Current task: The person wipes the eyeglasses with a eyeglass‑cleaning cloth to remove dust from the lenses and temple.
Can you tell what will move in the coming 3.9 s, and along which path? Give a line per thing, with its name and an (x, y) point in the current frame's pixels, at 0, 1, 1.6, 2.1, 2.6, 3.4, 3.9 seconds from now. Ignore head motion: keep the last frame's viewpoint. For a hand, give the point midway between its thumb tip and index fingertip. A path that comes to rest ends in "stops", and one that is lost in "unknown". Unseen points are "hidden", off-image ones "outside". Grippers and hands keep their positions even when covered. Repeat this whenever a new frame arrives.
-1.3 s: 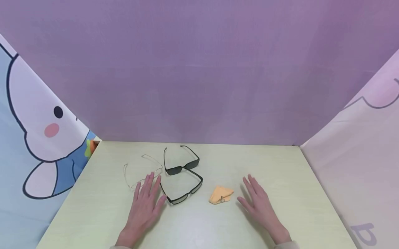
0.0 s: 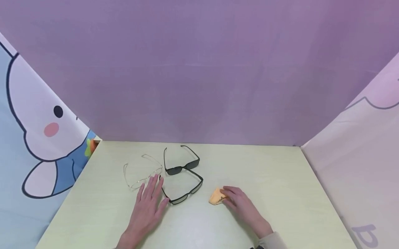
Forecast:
orange cleaning cloth: (218, 196) (224, 190) (226, 191) (226, 191) (226, 193) (224, 192) (224, 196)
left hand: (163, 190) (163, 190) (149, 187) (140, 187) (133, 188) (132, 192) (138, 197)
right hand: (221, 197) (229, 192) (230, 194) stops

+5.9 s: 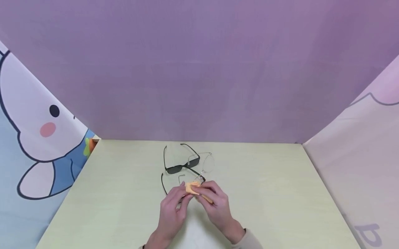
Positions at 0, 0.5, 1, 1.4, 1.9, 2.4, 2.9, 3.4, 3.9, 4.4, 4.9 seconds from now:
orange cleaning cloth: (195, 189) (206, 181) (204, 181) (195, 191) (195, 191) (202, 181) (197, 186) (196, 191) (205, 184) (214, 174) (215, 172)
thin metal-frame eyeglasses: (201, 175) (204, 177) (203, 177) (202, 177) (203, 178) (202, 179) (203, 178) (204, 179) (201, 180) (205, 181) (205, 182)
right hand: (194, 191) (202, 184) (201, 184) (196, 193) (195, 193) (200, 185) (198, 188) (196, 193) (203, 186) (210, 175) (212, 174)

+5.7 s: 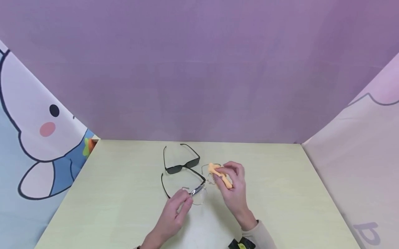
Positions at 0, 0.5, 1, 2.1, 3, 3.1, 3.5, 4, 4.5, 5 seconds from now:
orange cleaning cloth: (218, 172) (220, 169) (215, 171) (206, 176) (213, 169) (210, 174) (213, 168) (205, 179) (205, 182) (201, 186)
thin metal-frame eyeglasses: (206, 183) (205, 183) (204, 183) (201, 182) (200, 182) (200, 183) (200, 182) (197, 183) (198, 179) (202, 186)
right hand: (213, 175) (216, 171) (211, 171) (205, 176) (210, 171) (207, 175) (210, 170) (202, 182) (203, 184) (198, 187)

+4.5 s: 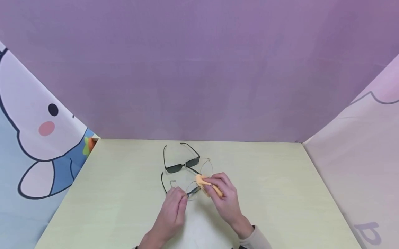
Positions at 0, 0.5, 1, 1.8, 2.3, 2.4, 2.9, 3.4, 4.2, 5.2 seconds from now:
orange cleaning cloth: (205, 182) (200, 186) (200, 188) (199, 184) (198, 187) (198, 187) (197, 187) (195, 183) stops
right hand: (203, 184) (198, 186) (198, 187) (193, 185) (189, 187) (189, 187) (188, 189) (190, 184) (191, 184) (189, 186)

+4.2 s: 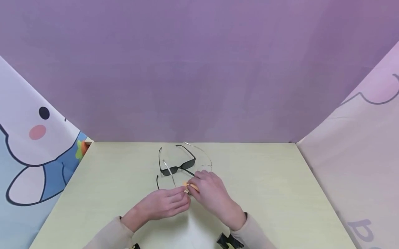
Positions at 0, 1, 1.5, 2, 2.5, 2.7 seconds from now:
orange cleaning cloth: (190, 186) (189, 186) (192, 190) (191, 188) (192, 183) (199, 172)
right hand: (187, 186) (185, 188) (185, 192) (189, 189) (191, 183) (197, 174)

